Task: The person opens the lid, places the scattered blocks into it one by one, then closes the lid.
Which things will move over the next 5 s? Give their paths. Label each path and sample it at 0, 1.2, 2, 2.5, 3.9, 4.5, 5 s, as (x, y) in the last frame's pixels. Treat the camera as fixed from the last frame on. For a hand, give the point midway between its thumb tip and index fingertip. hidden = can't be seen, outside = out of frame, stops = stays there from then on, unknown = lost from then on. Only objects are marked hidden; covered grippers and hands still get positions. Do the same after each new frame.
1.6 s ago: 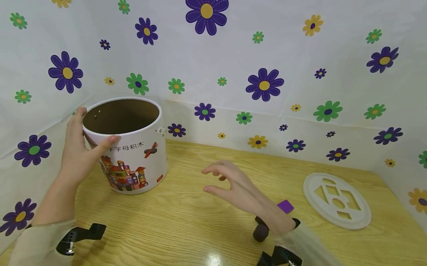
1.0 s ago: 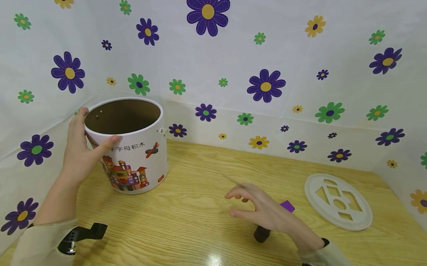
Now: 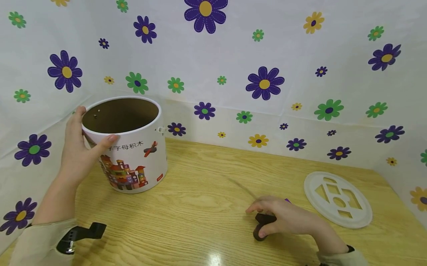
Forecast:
dark brown cylinder block: (260, 232) (255, 224) (250, 218) (247, 216) (201, 174) (172, 133) (152, 113)
right hand: (252, 221) (252, 224) (248, 218) (245, 214) (201, 177) (174, 136) (152, 117)

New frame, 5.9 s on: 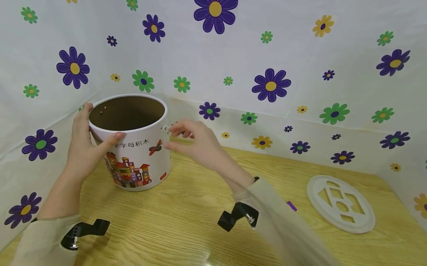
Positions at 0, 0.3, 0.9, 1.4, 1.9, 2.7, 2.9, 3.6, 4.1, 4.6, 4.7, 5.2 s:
dark brown triangular block: (265, 218) (265, 218) (265, 218) (265, 218) (265, 218) (263, 217) (258, 215) (233, 197) (219, 186) (203, 171) (200, 166) (184, 142)
right hand: (170, 138) (190, 163) (234, 189) (253, 202) (262, 213) (259, 218) (255, 216) (231, 198) (218, 187) (202, 172) (198, 168) (182, 144)

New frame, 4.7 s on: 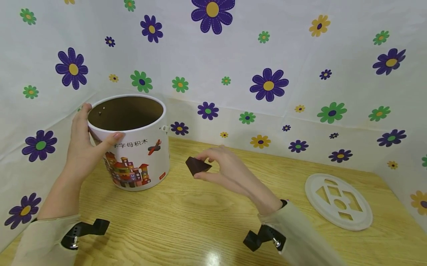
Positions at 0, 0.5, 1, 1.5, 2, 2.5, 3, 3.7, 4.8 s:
dark brown triangular block: (197, 166) (181, 142) (163, 119) (151, 117) hidden hidden hidden hidden hidden
right hand: (197, 167) (180, 144) (158, 121) (149, 116) (151, 119) (167, 142) (188, 157) (215, 178) (260, 199)

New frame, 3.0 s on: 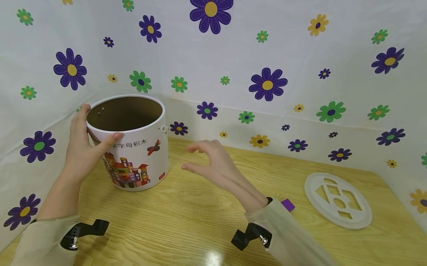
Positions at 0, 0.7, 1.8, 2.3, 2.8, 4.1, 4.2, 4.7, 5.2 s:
purple rectangular block: (288, 205) (288, 205) (288, 205) (282, 210) (282, 208) (244, 200) (238, 198) (212, 181) (185, 158)
right hand: (187, 157) (214, 178) (259, 199) (276, 207) (279, 207) (244, 199) (240, 196) (217, 181) (192, 158)

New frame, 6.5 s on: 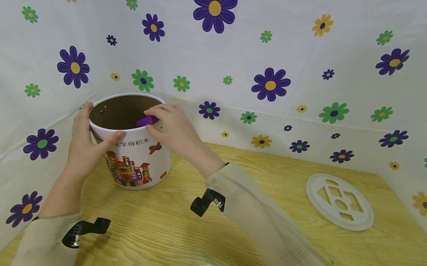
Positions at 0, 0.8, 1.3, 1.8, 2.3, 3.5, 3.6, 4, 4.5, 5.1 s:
right hand: (150, 120) (160, 137) (172, 147) (202, 159) (247, 170) (330, 184) (334, 187) (328, 200) (324, 208) (324, 206)

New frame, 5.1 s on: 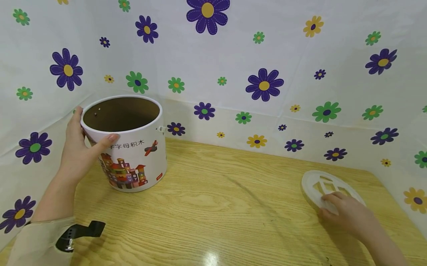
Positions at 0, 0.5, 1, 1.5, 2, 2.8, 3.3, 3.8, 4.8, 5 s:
white shape-sorter lid: (334, 197) (328, 184) (324, 176) (301, 176) (273, 174) (219, 150) (183, 130) (153, 118) (122, 113) (120, 112)
right hand: (319, 203) (326, 190) (335, 174) (326, 171) (302, 171) (253, 147) (225, 128) (195, 115) (166, 112) (164, 110)

